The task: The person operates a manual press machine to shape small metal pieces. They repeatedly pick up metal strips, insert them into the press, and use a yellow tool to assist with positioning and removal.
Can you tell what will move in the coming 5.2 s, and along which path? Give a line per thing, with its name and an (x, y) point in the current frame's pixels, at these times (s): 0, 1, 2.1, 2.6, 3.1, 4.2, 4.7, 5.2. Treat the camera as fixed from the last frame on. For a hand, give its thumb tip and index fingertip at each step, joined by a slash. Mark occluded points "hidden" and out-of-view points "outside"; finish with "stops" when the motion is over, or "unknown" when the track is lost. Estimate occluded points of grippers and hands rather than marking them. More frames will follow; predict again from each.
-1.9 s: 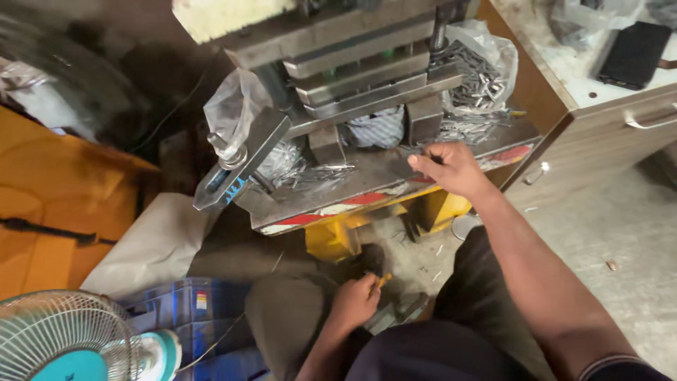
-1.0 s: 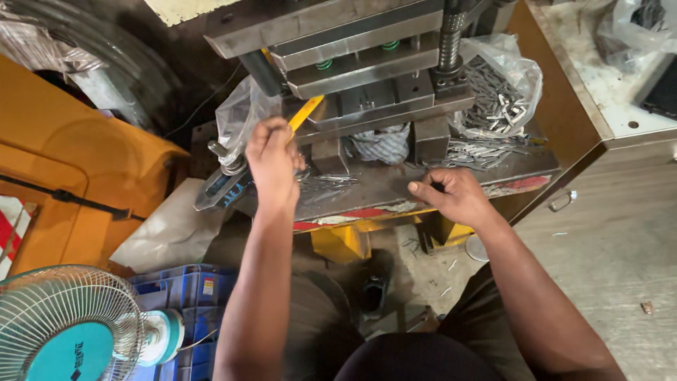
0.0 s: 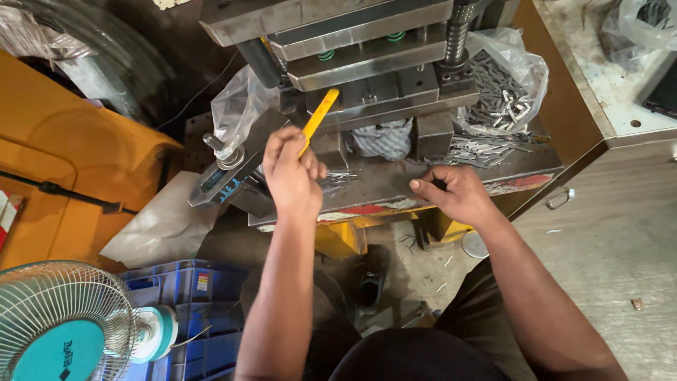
yellow stick tool with metal tip: (318, 115) (323, 109) hidden (377, 281) hidden hidden hidden hidden
left hand: (299, 137)/(298, 134) (305, 123)/(304, 122) unknown
right hand: (413, 185)/(423, 191) (410, 184)/(420, 189) (382, 197)/(392, 201) (375, 199)/(384, 199) (318, 146)/(321, 120) (307, 114)/(303, 106) (214, 94)/(211, 85) (307, 112)/(314, 71)

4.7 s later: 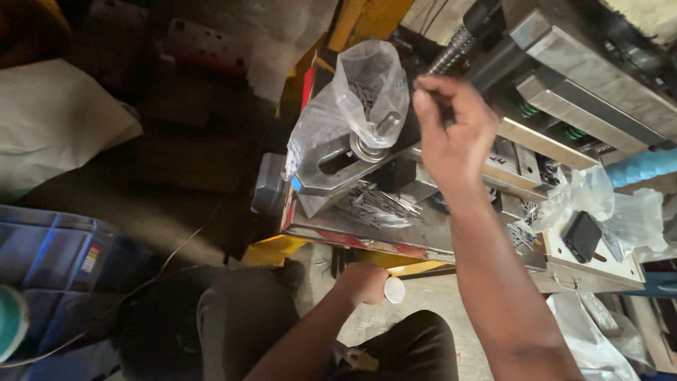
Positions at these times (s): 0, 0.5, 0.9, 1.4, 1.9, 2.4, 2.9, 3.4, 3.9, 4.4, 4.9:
right hand: (428, 98)/(435, 88) (452, 157)/(485, 129) (440, 163)/(462, 137) (437, 167)/(462, 124) (435, 169)/(463, 118) (469, 160)/(477, 155) (453, 167)/(481, 132) (465, 167)/(481, 114) (464, 163)/(483, 114) (449, 167)/(480, 105) unknown

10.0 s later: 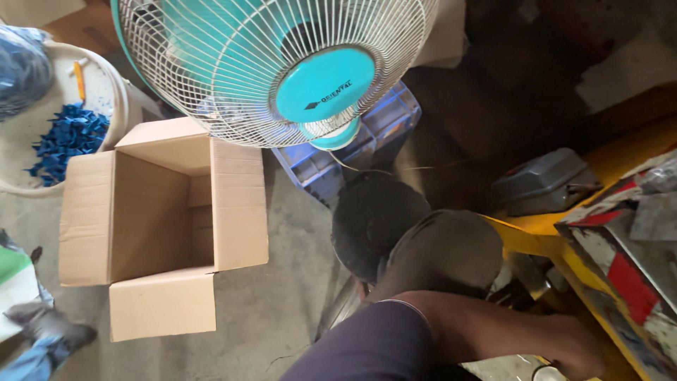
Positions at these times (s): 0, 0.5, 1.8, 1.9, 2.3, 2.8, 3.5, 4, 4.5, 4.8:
yellow stick tool with metal tip: hidden hidden hidden hidden hidden hidden hidden hidden (675, 370) outside
left hand: (573, 374)/(578, 376) (551, 363)/(582, 374) (551, 366)/(554, 368) (551, 366)/(554, 368) (549, 365)/(552, 366) (548, 366)/(550, 367) (574, 357)/(571, 352) (574, 343)/(578, 337) (628, 344)/(632, 342) (659, 364)/(666, 361)

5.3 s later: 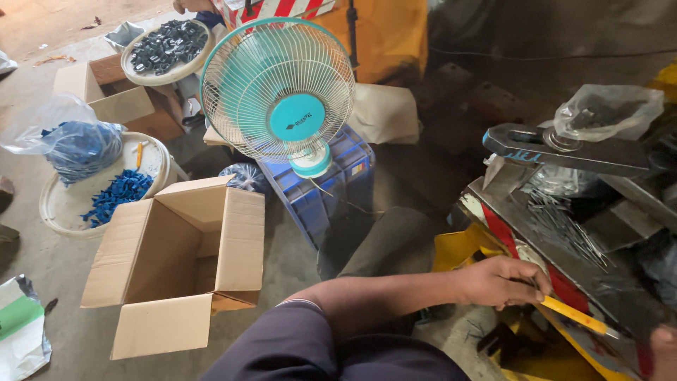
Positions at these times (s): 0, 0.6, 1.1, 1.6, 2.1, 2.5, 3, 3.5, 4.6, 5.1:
yellow stick tool with metal tip: (574, 314) (572, 292) (563, 309) (599, 277) outside outside outside outside (497, 322) (500, 323)
left hand: (537, 298)/(545, 297) (520, 282)/(528, 280) (511, 290)/(519, 290) (539, 265)/(546, 266) outside outside outside outside (500, 311)/(503, 315) (508, 313)/(515, 318)
right hand: (615, 297)/(628, 296) (625, 339)/(635, 338) (632, 338)/(641, 333) (620, 327)/(629, 331) (619, 330)/(631, 334) (624, 334)/(636, 347) (621, 333)/(631, 338) (623, 339)/(634, 344) unknown

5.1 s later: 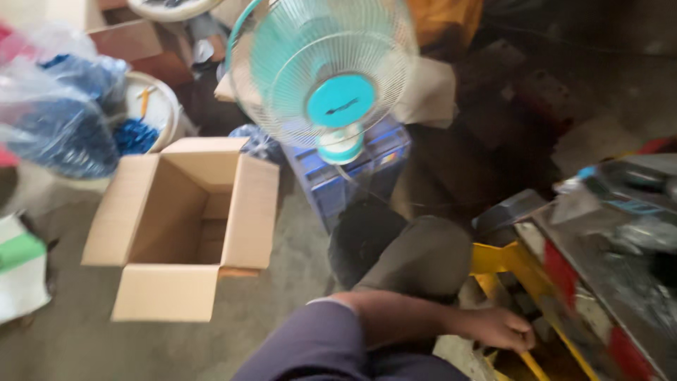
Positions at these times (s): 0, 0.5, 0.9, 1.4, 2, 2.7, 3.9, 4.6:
yellow stick tool with metal tip: (532, 364) (526, 370) (518, 375) (515, 375) (507, 378) outside outside outside
left hand: (544, 357)/(549, 361) (525, 359)/(534, 365) (504, 361)/(506, 361) (501, 359)/(503, 360) (493, 359)/(493, 360) (509, 372)/(513, 372) (508, 376)/(507, 374) (507, 380)/outside

